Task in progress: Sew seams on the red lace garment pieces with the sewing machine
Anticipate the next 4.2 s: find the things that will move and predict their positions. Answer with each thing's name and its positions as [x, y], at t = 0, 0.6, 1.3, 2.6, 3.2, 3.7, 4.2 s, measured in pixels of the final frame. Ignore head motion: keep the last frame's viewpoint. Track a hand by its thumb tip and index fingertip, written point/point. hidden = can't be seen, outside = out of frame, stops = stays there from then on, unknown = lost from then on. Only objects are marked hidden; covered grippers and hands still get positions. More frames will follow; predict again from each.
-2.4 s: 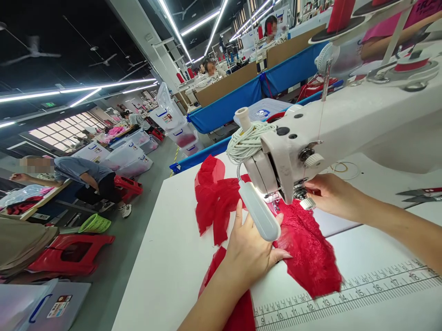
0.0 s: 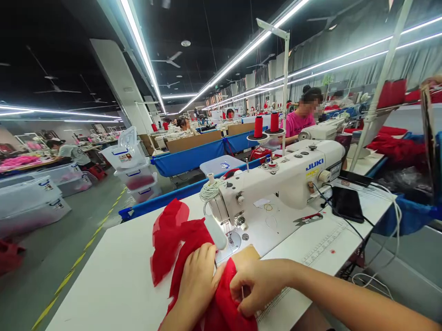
red lace and mesh garment piece: [228, 296] [238, 309] [244, 307] [258, 302] [256, 293] [255, 291] [246, 293]
left hand: [217, 261]/[217, 255] [236, 267]/[233, 289] [236, 278]/[245, 279] [242, 285]/[246, 267] [236, 268]/[241, 266] [237, 272]/[243, 264] [235, 262]/[238, 254]
right hand: [247, 318]/[244, 312] [254, 287]/[259, 291] [254, 296]/[243, 296] [244, 251]/[243, 254] [240, 245]/[240, 251] [241, 243]/[241, 250] [249, 257]/[244, 259]

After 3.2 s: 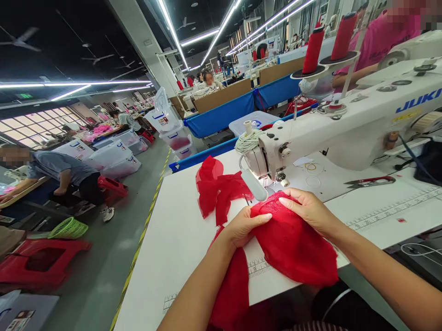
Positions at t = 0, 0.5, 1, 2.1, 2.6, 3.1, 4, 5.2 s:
red lace and mesh garment piece: [294, 239] [293, 238] [283, 237] [280, 236] [279, 236] [281, 240] [289, 240] [288, 242]
red-handled thread snips: [370, 182] [370, 182] [370, 182] [370, 182] [370, 182] [370, 182] [362, 192] [343, 208]
left hand: [274, 217]/[278, 215] [276, 220]/[279, 214] [273, 212]/[275, 205] [274, 210]/[273, 208] [275, 211]/[274, 209] [275, 211]/[275, 216] [272, 210]/[274, 212] [276, 218]/[279, 213]
right hand: [279, 198]/[276, 203] [280, 196]/[278, 202] [287, 210]/[281, 210] [284, 206]/[279, 210] [289, 210]/[283, 209] [279, 208]/[276, 211] [355, 200]/[353, 196] [341, 212]/[334, 198]

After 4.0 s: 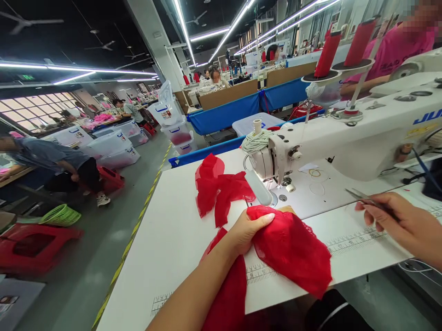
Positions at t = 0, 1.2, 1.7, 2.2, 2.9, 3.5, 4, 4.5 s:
red lace and mesh garment piece: [291, 248] [290, 250] [283, 238] [312, 246] [305, 241] [306, 235] [302, 233] [293, 229]
red-handled thread snips: [372, 203] [348, 219] [366, 221] stops
left hand: [276, 215]/[277, 217] [280, 224]/[282, 219] [274, 235]/[284, 224] [284, 228]/[271, 209] [280, 219]/[281, 220] [274, 210]/[276, 213] [276, 211]/[280, 216] [283, 226]/[281, 212]
right hand: [365, 211]/[360, 207] [346, 222]/[338, 207] [297, 262]/[277, 241] [315, 223]/[310, 219] [300, 210]/[294, 210] [302, 212]/[290, 209] [298, 210]/[288, 202] [289, 203]/[282, 195]

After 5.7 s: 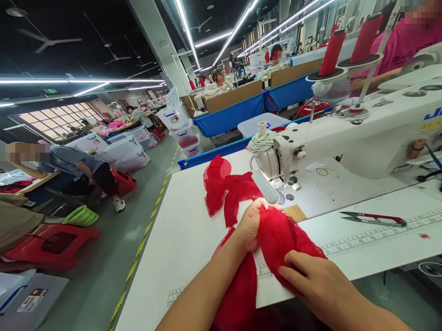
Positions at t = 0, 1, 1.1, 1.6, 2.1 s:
red lace and mesh garment piece: [285, 245] [291, 253] [295, 252] [303, 253] [301, 253]
left hand: [281, 215]/[266, 209] [278, 209]/[274, 207] [276, 206]/[275, 202] [282, 211]/[272, 207] [282, 212]/[271, 210]
right hand: [288, 271]/[279, 275] [293, 219]/[295, 229] [299, 216]/[300, 223] [309, 215]/[306, 219] [310, 215]/[308, 222]

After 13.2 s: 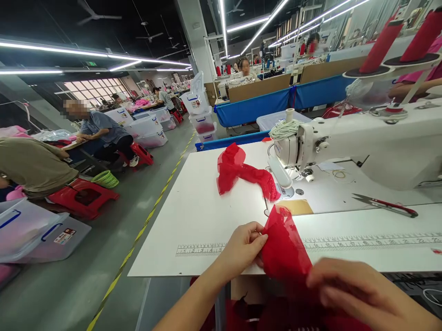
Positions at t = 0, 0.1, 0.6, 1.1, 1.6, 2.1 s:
red lace and mesh garment piece: [261, 180] [261, 180] [258, 185] [257, 195] [259, 191] [258, 196]
left hand: [274, 235]/[268, 242] [273, 236]/[267, 248] [262, 206]/[268, 207] [249, 218]/[267, 210] [265, 208]/[267, 195] [265, 230]/[264, 240]

